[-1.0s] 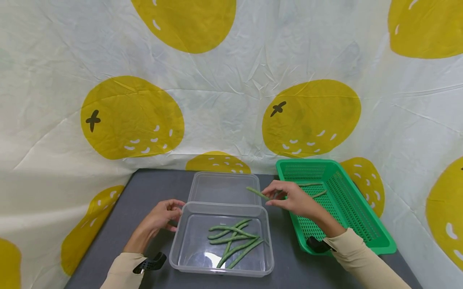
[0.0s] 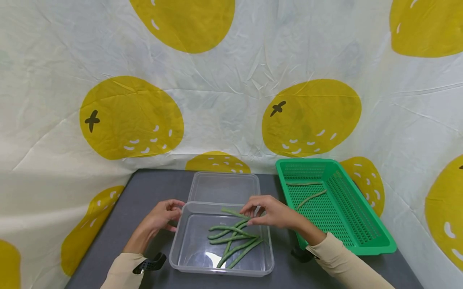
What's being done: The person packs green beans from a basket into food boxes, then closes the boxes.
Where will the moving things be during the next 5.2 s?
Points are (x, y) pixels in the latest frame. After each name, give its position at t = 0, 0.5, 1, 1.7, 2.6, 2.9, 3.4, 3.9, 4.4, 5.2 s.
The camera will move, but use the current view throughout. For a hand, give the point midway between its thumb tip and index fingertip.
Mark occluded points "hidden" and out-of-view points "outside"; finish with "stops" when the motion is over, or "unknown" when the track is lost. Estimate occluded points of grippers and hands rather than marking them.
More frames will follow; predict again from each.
green bean: (237, 214) (236, 232) stops
green bean: (310, 197) (310, 197) (310, 197) (310, 197) (310, 197) (310, 197) (310, 197) (310, 205) (306, 223) (305, 223)
right hand: (249, 222) (250, 219) (267, 209) (291, 192) (308, 186) (311, 190) (315, 194) (317, 198) (316, 204) (316, 211)

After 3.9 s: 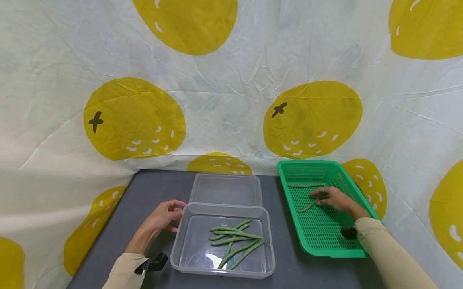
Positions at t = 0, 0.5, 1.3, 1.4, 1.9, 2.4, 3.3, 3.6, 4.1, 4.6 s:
green bean: (310, 206) (307, 212) (307, 213) (307, 212) (305, 203) (301, 200) (285, 198) (280, 198) (270, 198) (259, 202)
right hand: (319, 200) (317, 206) (318, 213) (318, 212) (316, 206) (311, 204) (298, 204) (292, 205) (282, 205) (270, 208)

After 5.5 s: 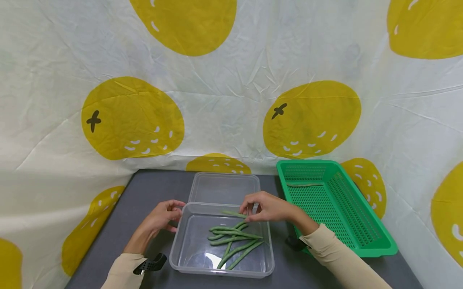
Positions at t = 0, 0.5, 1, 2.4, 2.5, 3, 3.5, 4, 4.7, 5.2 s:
green bean: (237, 214) (243, 237) stops
green bean: (305, 185) (305, 185) (305, 185) (305, 185) (305, 185) (305, 185) (300, 186) (303, 197) (304, 197) (302, 190)
right hand: (248, 220) (257, 212) (280, 195) (304, 184) (304, 185) (305, 189) (308, 190) (313, 194) (315, 199) (313, 195)

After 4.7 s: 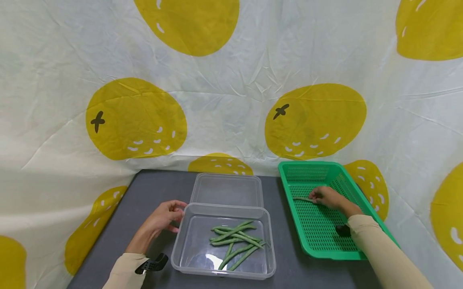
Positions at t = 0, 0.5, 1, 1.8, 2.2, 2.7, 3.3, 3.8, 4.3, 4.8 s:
green bean: (306, 200) (304, 193) (303, 189) (293, 188) (279, 195) (258, 209) (240, 229) (243, 239) stops
left hand: (188, 211) (188, 210) (188, 210) (189, 211) (188, 212) (189, 212) (189, 212) (188, 212) (189, 205) (194, 186)
right hand: (317, 201) (315, 196) (314, 193) (304, 194) (292, 201) (271, 214) (253, 225) (257, 204) (262, 189) (269, 186)

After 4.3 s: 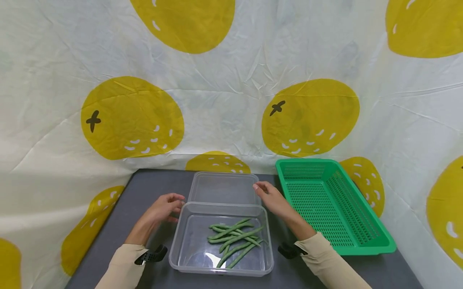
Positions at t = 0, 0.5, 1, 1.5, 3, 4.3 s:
clear plastic lid: (224, 189) (224, 189) (224, 188) (224, 181) (221, 187) (222, 235)
left hand: (187, 202) (192, 184) (191, 183) (187, 175) (183, 179) (184, 220)
right hand: (260, 185) (267, 183) (267, 184) (269, 178) (271, 182) (271, 214)

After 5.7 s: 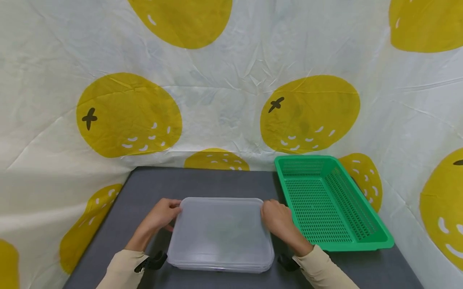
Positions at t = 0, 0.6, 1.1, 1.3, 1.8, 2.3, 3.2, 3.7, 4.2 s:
clear plastic lid: (221, 231) (221, 233) (220, 225) stops
clear plastic food box: (221, 237) (221, 237) (220, 230) stops
left hand: (186, 207) (186, 207) (185, 203) (185, 202) (181, 214) (182, 223) (218, 212) (219, 205) (220, 205)
right hand: (272, 213) (270, 214) (267, 206) (266, 201) (267, 214) (265, 221) (238, 212) (235, 204) (229, 208)

